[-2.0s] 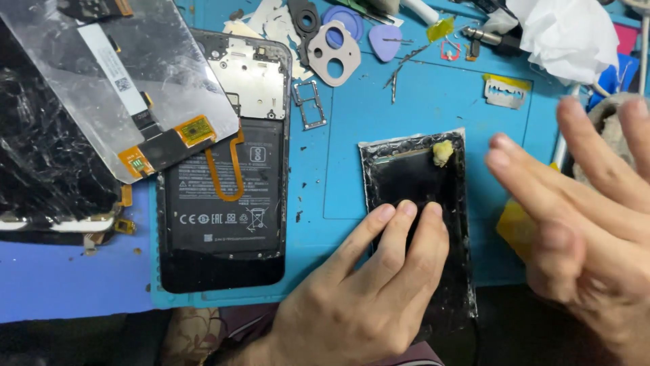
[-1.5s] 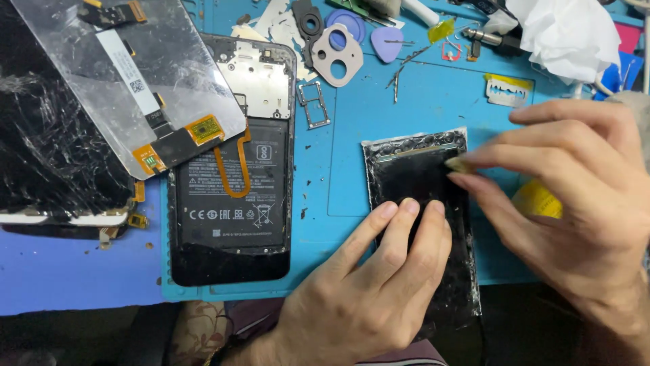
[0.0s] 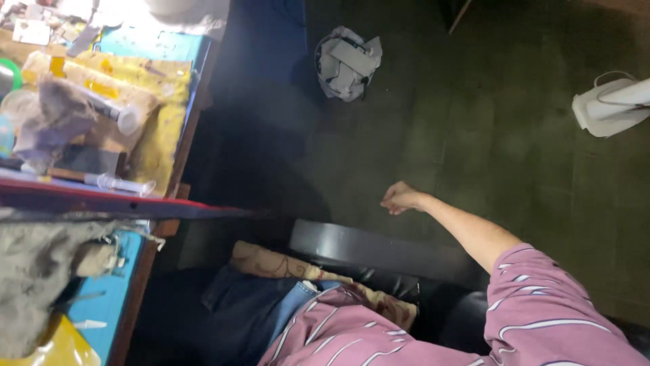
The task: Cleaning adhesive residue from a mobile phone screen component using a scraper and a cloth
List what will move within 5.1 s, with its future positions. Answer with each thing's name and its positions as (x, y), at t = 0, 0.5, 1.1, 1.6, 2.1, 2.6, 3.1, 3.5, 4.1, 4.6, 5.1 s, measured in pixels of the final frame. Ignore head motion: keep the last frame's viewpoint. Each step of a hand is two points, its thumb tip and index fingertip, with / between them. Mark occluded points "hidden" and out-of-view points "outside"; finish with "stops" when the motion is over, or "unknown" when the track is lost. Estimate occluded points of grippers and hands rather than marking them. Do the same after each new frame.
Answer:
yellow plastic scraper card: (61, 348) (61, 348) (61, 348) (61, 348) (61, 348) (61, 348) (38, 353) (2, 354) outside outside outside
right hand: (380, 204)/(384, 203) (363, 71)/(362, 53) (326, 166)/(343, 173) outside unknown

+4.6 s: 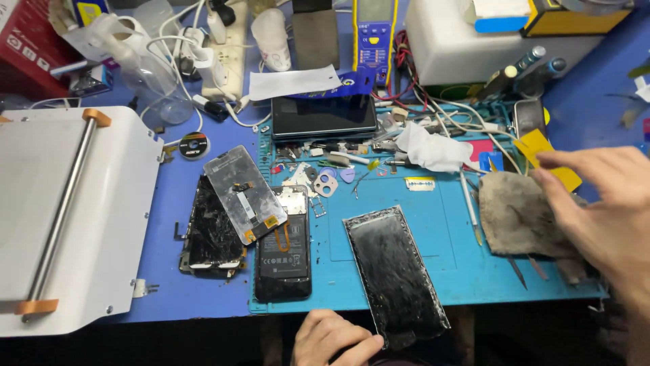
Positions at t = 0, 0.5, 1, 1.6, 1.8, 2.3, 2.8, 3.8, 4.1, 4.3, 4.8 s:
white cleaning cloth: (434, 148) (434, 148) (413, 137) (336, 264) (310, 255) (162, 335) (155, 299) (102, 349) (130, 317) (179, 306) (242, 304)
clear plastic spray bottle: (145, 79) (145, 79) (145, 79) (145, 79) (145, 79) (133, 54) (141, 264) outside (143, 271) (73, 118) (125, 94)
left hand: (378, 342)/(384, 333) (387, 348)/(398, 341) (349, 341)/(367, 334) (251, 270)/(312, 208) (282, 274)/(282, 273) (132, 346)/(143, 339) (111, 336)/(115, 304) outside outside/(36, 334) (127, 348)/(112, 305) (195, 326)/(203, 305)
right hand: (536, 166)/(540, 161) (435, 173)/(445, 140) (426, 129)/(422, 123) (359, 296)/(349, 255) (279, 210)/(278, 193) (100, 61)/(134, 21) (118, 273)/(73, 174) outside/(175, 364) (106, 256)/(128, 189) (63, 64)/(62, 41) (125, 74)/(112, 22)

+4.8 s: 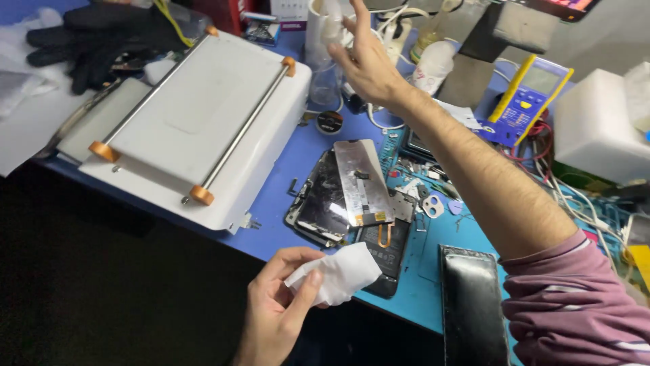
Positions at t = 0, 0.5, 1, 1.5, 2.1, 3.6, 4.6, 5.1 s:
white cleaning cloth: (337, 274) (474, 345) outside (553, 306) (492, 271) (500, 263) (489, 265) (492, 259)
clear plastic spray bottle: (327, 59) (376, 101) hidden hidden hidden hidden hidden hidden
left hand: (317, 274)/(320, 260) (468, 346)/(478, 328) outside outside/(489, 299) (475, 302)/(483, 291) (478, 301)/(485, 288) (480, 299)/(484, 297) (478, 301)/(480, 295)
right hand: (333, 44)/(349, 1) (483, 354)/(480, 326) outside (541, 312)/(538, 298) (486, 299)/(476, 275) (504, 282)/(486, 263) (489, 282)/(473, 263) (496, 269)/(472, 260)

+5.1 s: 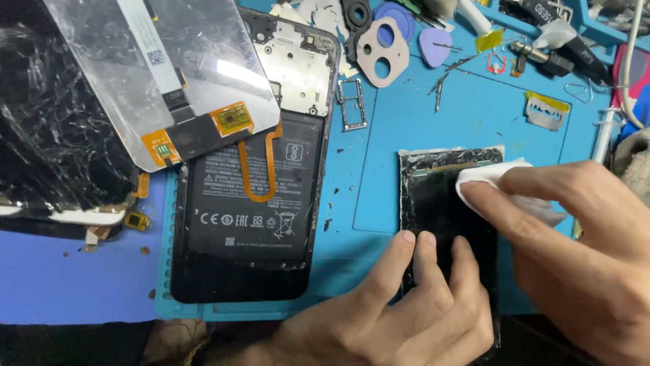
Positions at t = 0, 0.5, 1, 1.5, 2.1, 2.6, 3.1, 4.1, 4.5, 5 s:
white cleaning cloth: (505, 186) (504, 186) (486, 185) (498, 185) (495, 185) (505, 187) (499, 186) (504, 189) (499, 185) (487, 187)
left hand: (471, 299)/(470, 271) (466, 302)/(470, 274) (466, 306)/(470, 273) (473, 305)/(477, 273) (486, 305)/(486, 275) (480, 301)/(480, 273) (473, 295)/(482, 275) (472, 296)/(480, 274) (471, 292)/(475, 272) (465, 289)/(469, 273)
right hand: (513, 208)/(458, 187) (521, 202)/(466, 181) (516, 207)/(461, 186) (506, 223)/(464, 188) (505, 227)/(468, 187) (506, 225)/(468, 192) (511, 225)/(465, 193) (509, 223)/(468, 193) (497, 227)/(459, 191) (514, 203)/(464, 194)

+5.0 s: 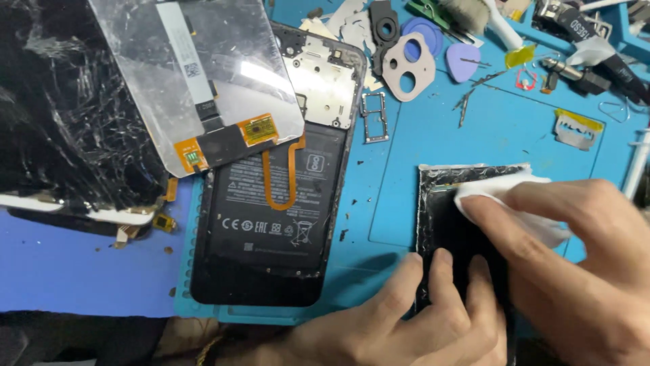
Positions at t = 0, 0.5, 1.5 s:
white cleaning cloth: (506, 197) (472, 193) (492, 214)
left hand: (479, 303)/(485, 286) (475, 302)/(478, 302) (479, 309)/(480, 303)
right hand: (534, 214)/(481, 203) (502, 234)/(453, 213) (488, 258)/(447, 222)

